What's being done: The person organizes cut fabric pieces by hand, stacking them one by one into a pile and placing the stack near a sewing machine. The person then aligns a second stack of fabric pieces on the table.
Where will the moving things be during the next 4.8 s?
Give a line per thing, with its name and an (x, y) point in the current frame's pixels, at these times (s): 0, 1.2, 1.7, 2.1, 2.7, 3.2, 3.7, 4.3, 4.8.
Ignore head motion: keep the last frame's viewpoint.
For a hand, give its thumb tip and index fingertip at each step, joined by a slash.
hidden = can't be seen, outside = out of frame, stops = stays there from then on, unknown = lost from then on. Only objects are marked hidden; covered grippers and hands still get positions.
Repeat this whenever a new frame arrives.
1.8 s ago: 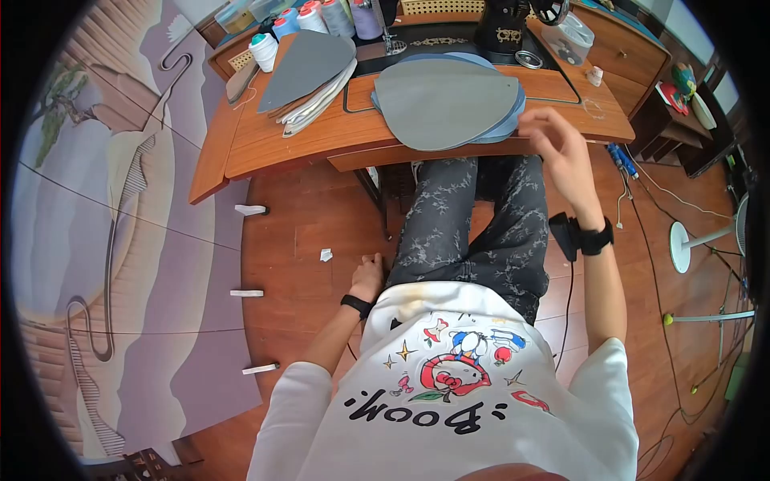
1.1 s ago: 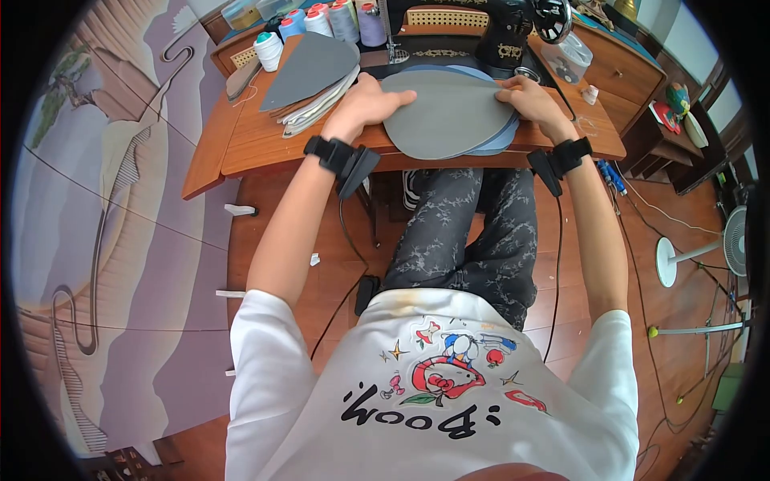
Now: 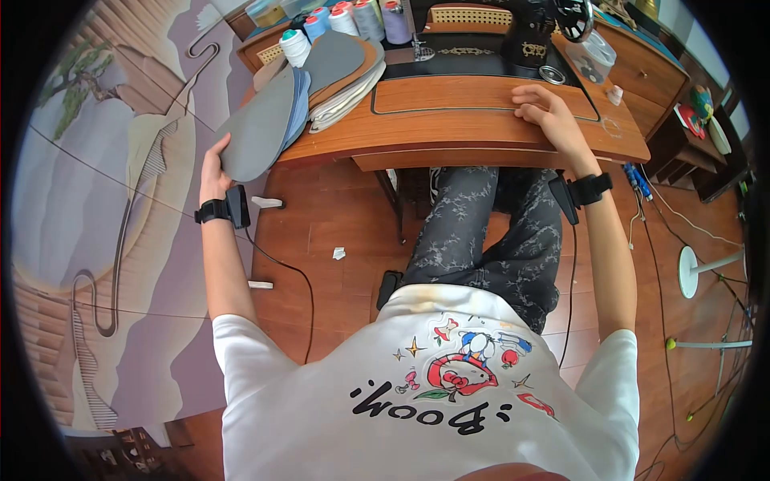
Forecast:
gray fabric piece with tan back: (256, 126) (329, 80) (317, 79) (375, 39) (517, 128) (499, 141) (472, 117) (492, 126) (492, 126)
left hand: (228, 131)/(237, 131) (289, 69)/(262, 55) (365, 77)/(357, 54) outside (512, 111)/(535, 98) (457, 150)/(473, 111) (446, 116)/(424, 76) (313, 91)/(307, 66) (309, 69)/(307, 66)
right hand: (523, 106)/(512, 92) (531, 107)/(518, 95) (531, 111)/(520, 98) (526, 110)/(516, 93) (565, 120)/(563, 97) (555, 134)/(534, 97) (539, 115)/(534, 84) (564, 120)/(558, 122) (556, 115)/(549, 112)

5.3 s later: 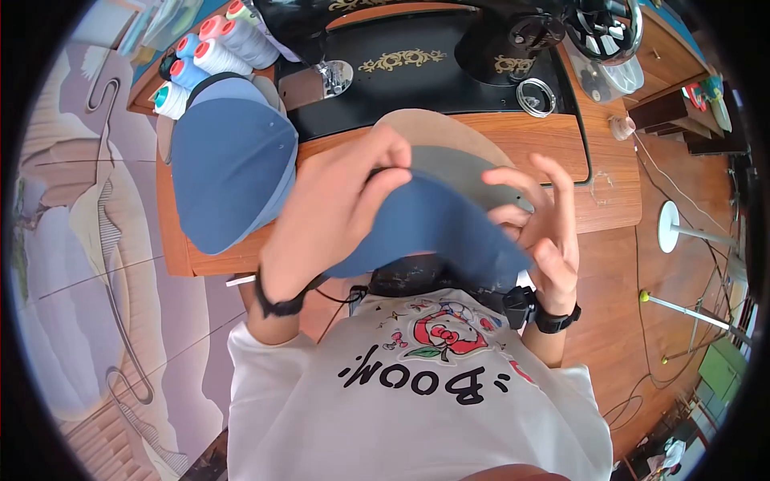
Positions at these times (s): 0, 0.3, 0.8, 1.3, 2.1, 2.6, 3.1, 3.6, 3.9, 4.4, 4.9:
dark blue fabric piece: (427, 226) (436, 199) (446, 141) (433, 168) (426, 169) (426, 169) (426, 169) hidden hidden hidden hidden
dark blue fabric piece: (231, 168) (231, 168) (231, 168) (231, 168) (233, 159) (453, 195) (453, 159) (417, 157) (362, 198) stops
light blue fabric piece: hidden hidden hidden hidden hidden (231, 159) (231, 159) (231, 159) (231, 159) (234, 154) (475, 151)
left hand: (402, 175)/(393, 165) (413, 153)/(404, 133) (343, 170)/(349, 156) (365, 205)/(360, 179) (220, 165)/(215, 158) (391, 181)/(394, 172) (396, 207)/(402, 159) (343, 195)/(346, 170) (249, 175)/(239, 150) (222, 162)/(217, 154) (400, 189)/(413, 185)
right hand: (544, 246)/(521, 151) (514, 186)/(505, 170) (572, 176)/(584, 159) (522, 204)/(514, 195) (533, 207)/(523, 199) (483, 228)/(486, 142) (528, 226)/(509, 212) (521, 217)/(502, 205) (522, 223)/(503, 206) (516, 223)/(498, 203) (522, 208)/(494, 210)

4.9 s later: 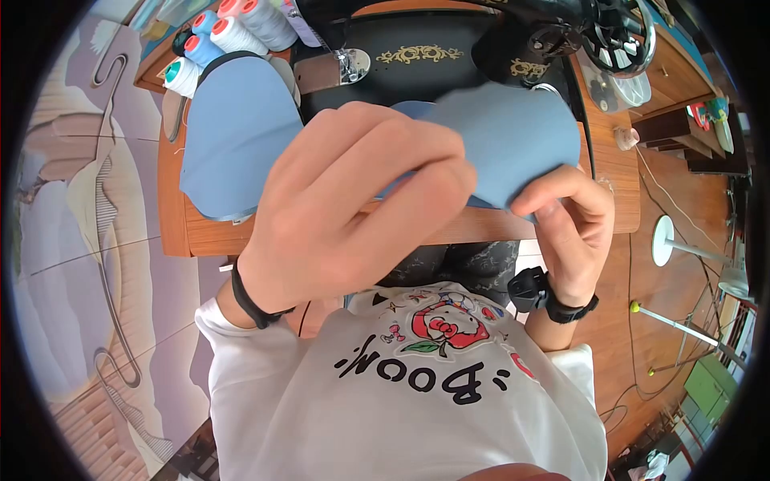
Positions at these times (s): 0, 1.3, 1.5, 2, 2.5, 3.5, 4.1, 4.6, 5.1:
light blue fabric piece: (499, 144) (431, 164) (431, 164) (431, 164) hidden hidden hidden hidden hidden
light blue fabric piece: (238, 135) (242, 133) (246, 128) (268, 116) (415, 167) (452, 188) (456, 196) (449, 182) (418, 178)
dark gray-green leather piece: hidden hidden (217, 72) (366, 86) (474, 129) (427, 133) (429, 136) (451, 108) (449, 148)
left hand: (426, 173)/(443, 169) (224, 142)/(219, 137) (218, 136)/(213, 131) (192, 114)/(204, 78) (380, 177)/(378, 165) (355, 177)/(349, 174) (352, 179)/(350, 177) (367, 168)/(350, 172) (348, 153)/(346, 144)
right hand: (536, 203)/(510, 203) (541, 204)/(519, 175) (534, 202)/(512, 176) (438, 232)/(446, 133) (488, 174)/(495, 125) (507, 174)/(512, 156) (499, 181)/(507, 150) (519, 163)/(529, 150) (532, 163)/(541, 124)

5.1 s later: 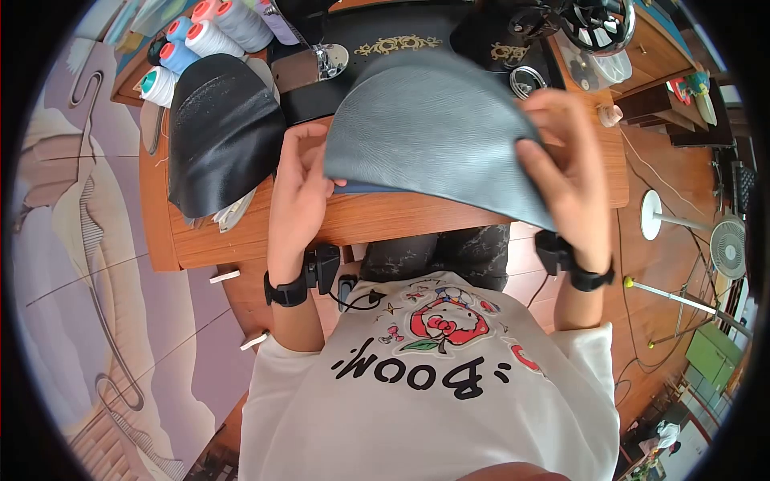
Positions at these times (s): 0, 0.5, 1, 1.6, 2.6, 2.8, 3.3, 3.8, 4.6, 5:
light blue fabric piece: (408, 167) (374, 165) (382, 177) (344, 152) (412, 180) stops
dark gray-green leather piece: (436, 135) (425, 140) (431, 141) (433, 139) (419, 138) stops
glossy black leather piece: (224, 133) (224, 133) (224, 133) (224, 133) (224, 133) (224, 133) (224, 133) (229, 127) (226, 125) (205, 115)
left hand: (332, 148)/(329, 139) (366, 134)/(362, 131) (367, 154)/(356, 142) (376, 152)/(351, 136) (396, 192)/(381, 140) (392, 188)/(371, 142) (384, 187)/(359, 144) (209, 154)/(197, 139) (251, 119)/(240, 108) (133, 91)/(138, 97)
right hand: (520, 143)/(527, 104) (496, 203)/(482, 166) (503, 208)/(489, 171) (520, 188)/(506, 161) (514, 186)/(492, 160) (513, 183)/(490, 156) (503, 178)/(485, 146) (502, 180)/(493, 148) (516, 194)/(507, 165) (526, 200)/(521, 166)

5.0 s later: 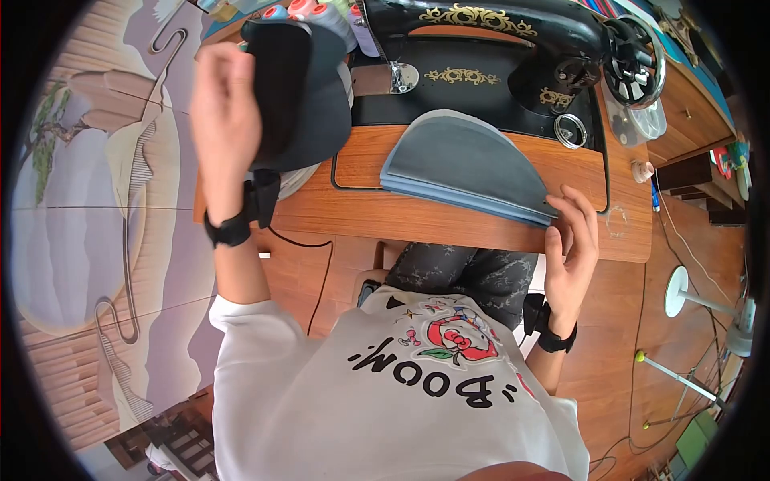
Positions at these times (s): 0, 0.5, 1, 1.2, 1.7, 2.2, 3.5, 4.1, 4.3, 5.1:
glossy black leather piece: (291, 94) (454, 156) (473, 136) (474, 156) (451, 152) stops
matte black fabric piece: hidden (303, 103) (303, 103) (303, 103) (303, 103) (301, 104) (299, 100) (288, 105) (271, 117) (513, 227)
left hand: (240, 53)/(241, 59) (383, 116)/(393, 98) (394, 125)/(384, 89) (405, 148)/(400, 119) (291, 125)/(280, 100) (287, 104)/(279, 97) (272, 123)/(248, 103) (242, 117)/(230, 107) (241, 84)/(221, 79) (493, 246)/(516, 186)
right hand: (548, 232)/(548, 200) (462, 249)/(488, 170) (544, 167)/(547, 133) (539, 186)/(542, 165) (555, 195)/(553, 170) (556, 209)/(551, 185) (554, 228)/(550, 206) (543, 230)/(535, 208) (517, 228)/(506, 204) (525, 237)/(524, 208)

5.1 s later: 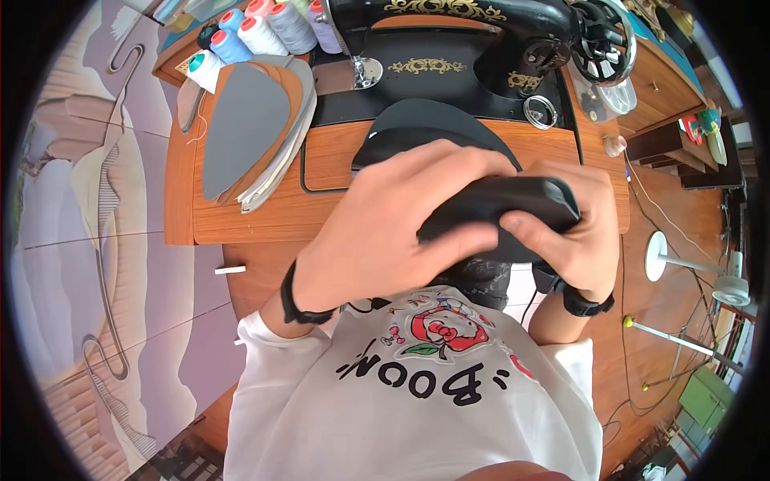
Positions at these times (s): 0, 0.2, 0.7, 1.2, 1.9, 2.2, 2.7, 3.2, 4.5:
matte black fabric piece: (499, 214) (433, 102) (439, 127) (433, 145) (428, 148) (428, 148) (428, 148) hidden hidden
gray half-round fabric piece: (243, 126) (243, 126) (243, 126) (243, 126) (243, 126) (250, 112) (279, 62) (446, 128) (428, 142)
left hand: (483, 235)/(502, 172) (416, 106)/(396, 55) (391, 138)/(372, 132) (363, 164)/(351, 167) (258, 131)/(238, 108) (234, 120)/(212, 105) (236, 79)/(239, 62) (390, 128)/(378, 117) (244, 133)/(211, 126)
right hand: (513, 222)/(509, 193) (517, 201)/(524, 115) (503, 142)/(503, 113) (513, 163)/(506, 140) (497, 188)/(493, 149) (500, 190)/(496, 153) (515, 188)/(524, 146) (516, 165)/(528, 119) (490, 196)/(493, 152)

